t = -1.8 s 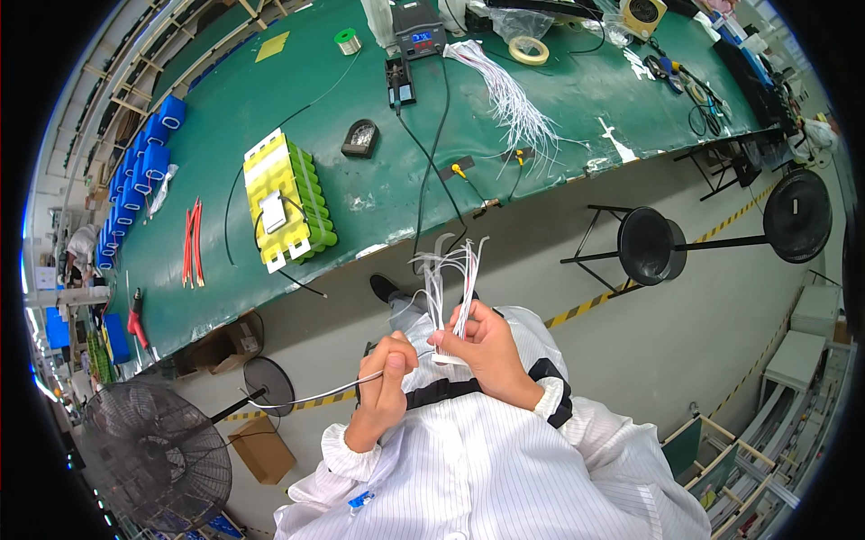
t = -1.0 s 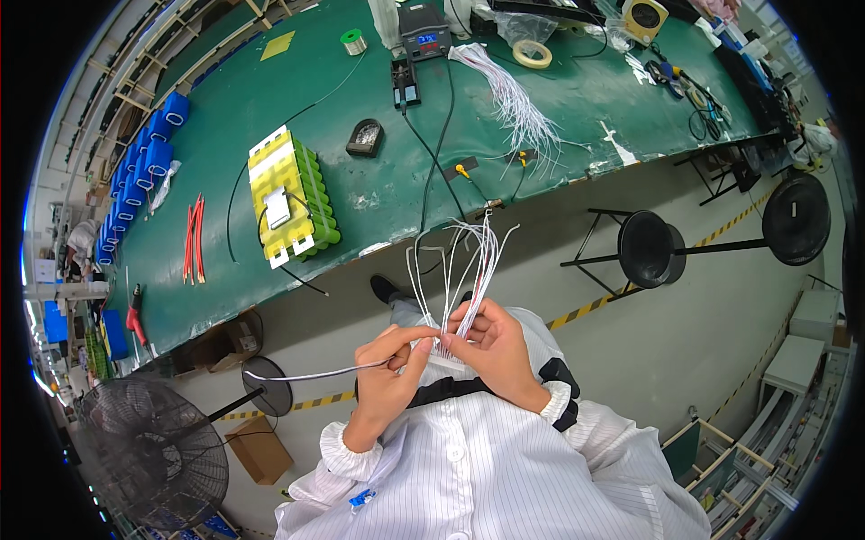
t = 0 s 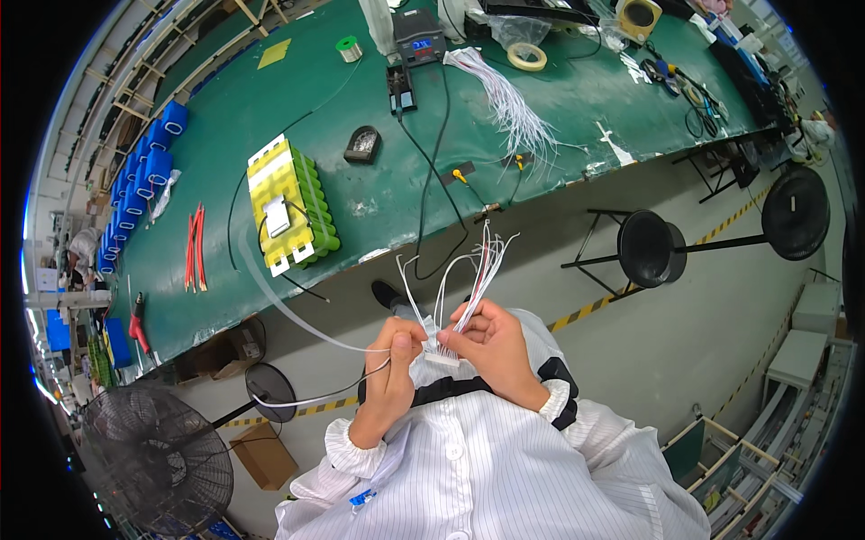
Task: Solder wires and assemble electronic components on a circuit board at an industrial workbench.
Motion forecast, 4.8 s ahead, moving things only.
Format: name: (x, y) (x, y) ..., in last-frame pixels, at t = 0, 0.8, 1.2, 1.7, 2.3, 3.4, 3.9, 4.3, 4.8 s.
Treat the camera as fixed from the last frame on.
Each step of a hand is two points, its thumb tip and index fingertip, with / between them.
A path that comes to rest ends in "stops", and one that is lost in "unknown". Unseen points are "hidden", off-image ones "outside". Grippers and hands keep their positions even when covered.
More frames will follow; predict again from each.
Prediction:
white wire harness with connector and one red wire: (447, 321) (439, 323) (437, 331) (436, 329) (443, 321) (437, 333) (429, 338) (433, 323) (435, 322)
left hand: (399, 329)/(419, 348) (395, 328)/(409, 345) (417, 333)/(422, 329) (423, 337)/(420, 336) (435, 344)/(434, 341) (321, 356)/(366, 383) (285, 382)/(334, 373) (413, 334)/(425, 337) (425, 337)/(431, 329)
right hand: (444, 338)/(454, 319) (442, 332)/(438, 313) (445, 333)/(435, 316) (441, 336)/(435, 321) (442, 335)/(441, 323) (447, 325)/(451, 317) (448, 323)/(451, 315) (443, 328)/(440, 314) (436, 344)/(436, 309)

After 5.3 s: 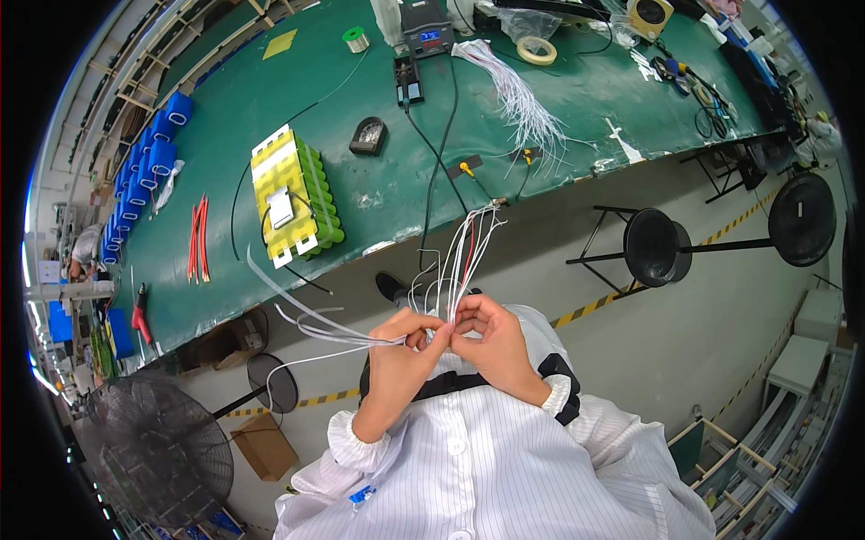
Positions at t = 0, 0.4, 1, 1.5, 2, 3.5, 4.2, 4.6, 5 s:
white wire harness with connector and one red wire: (443, 313) (449, 311) (446, 318) (445, 319) (440, 324) (437, 331) (443, 328) (441, 305) (445, 306)
left hand: (445, 330)/(443, 323) (444, 326)/(442, 327) (398, 337)/(421, 363) (428, 323)/(437, 312) (428, 316)/(427, 306) (306, 323)/(331, 303) (434, 319)/(436, 308) (445, 315)/(441, 308) (446, 313)/(445, 305)
right hand: (446, 338)/(450, 309) (450, 333)/(454, 307) (460, 320)/(459, 305) (453, 325)/(455, 305) (451, 328)/(449, 307) (465, 316)/(471, 305) (461, 321)/(450, 302) (450, 334)/(444, 312) (449, 334)/(444, 316)

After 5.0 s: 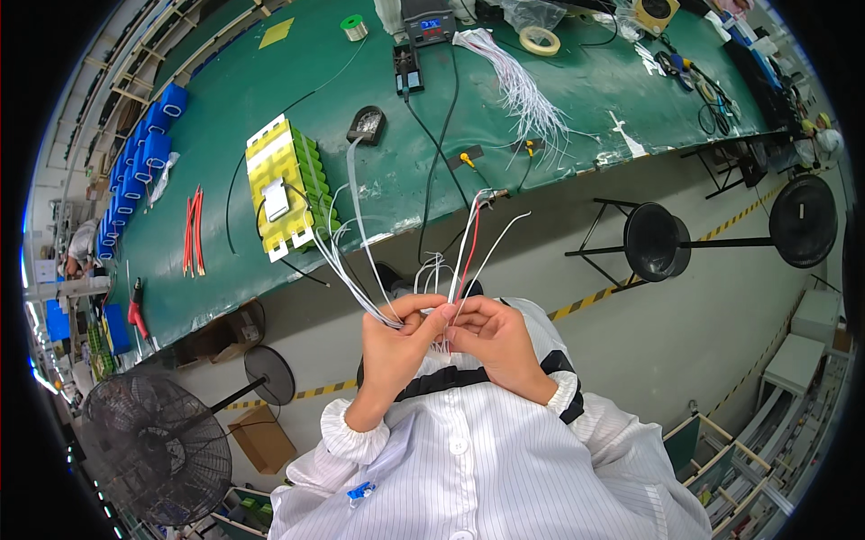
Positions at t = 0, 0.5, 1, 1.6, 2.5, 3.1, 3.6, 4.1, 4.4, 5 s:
white wire harness with connector and one red wire: (446, 302) (438, 331) (437, 334) (433, 331) (432, 326) (406, 330) (346, 309) (346, 295) (359, 309) (300, 357)
left hand: (447, 309)/(446, 301) (425, 316)/(423, 335) (384, 324)/(412, 349) (407, 325)/(411, 341) (425, 305)/(429, 307) (341, 280)/(369, 306) (314, 290)/(343, 328) (332, 279)/(361, 311) (360, 313)/(388, 336) (226, 362)/(274, 379)
right hand: (450, 331)/(445, 312) (455, 321)/(454, 306) (462, 317)/(445, 306) (454, 326)/(438, 304) (450, 324)/(445, 310) (426, 356)/(417, 287) (427, 352)/(433, 346) (416, 366)/(398, 341) (432, 346)/(419, 334) (401, 328)/(391, 341)

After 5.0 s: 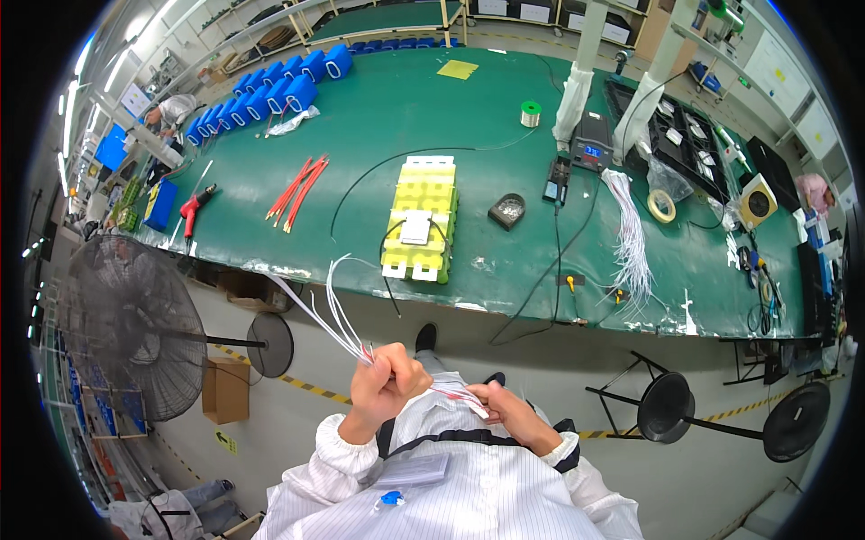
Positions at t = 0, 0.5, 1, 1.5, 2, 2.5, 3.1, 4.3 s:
white wire harness with connector and one red wire: (406, 375) (358, 291) (400, 242) (454, 238) (518, 274) (419, 339) (377, 361) (356, 388)
left hand: (374, 355)/(397, 386) (310, 237)/(323, 276) (376, 166)/(377, 204) (462, 168)/(485, 205) (539, 221)/(563, 241) (383, 310)/(421, 323) (307, 329)/(323, 340) (401, 387)/(396, 378)
right hand: (485, 392)/(463, 396) (431, 351)/(428, 338) (422, 333)/(450, 307) (429, 344)/(415, 342) (479, 384)/(455, 374) (486, 387)/(485, 352) (468, 385)/(460, 370) (424, 386)/(420, 368)

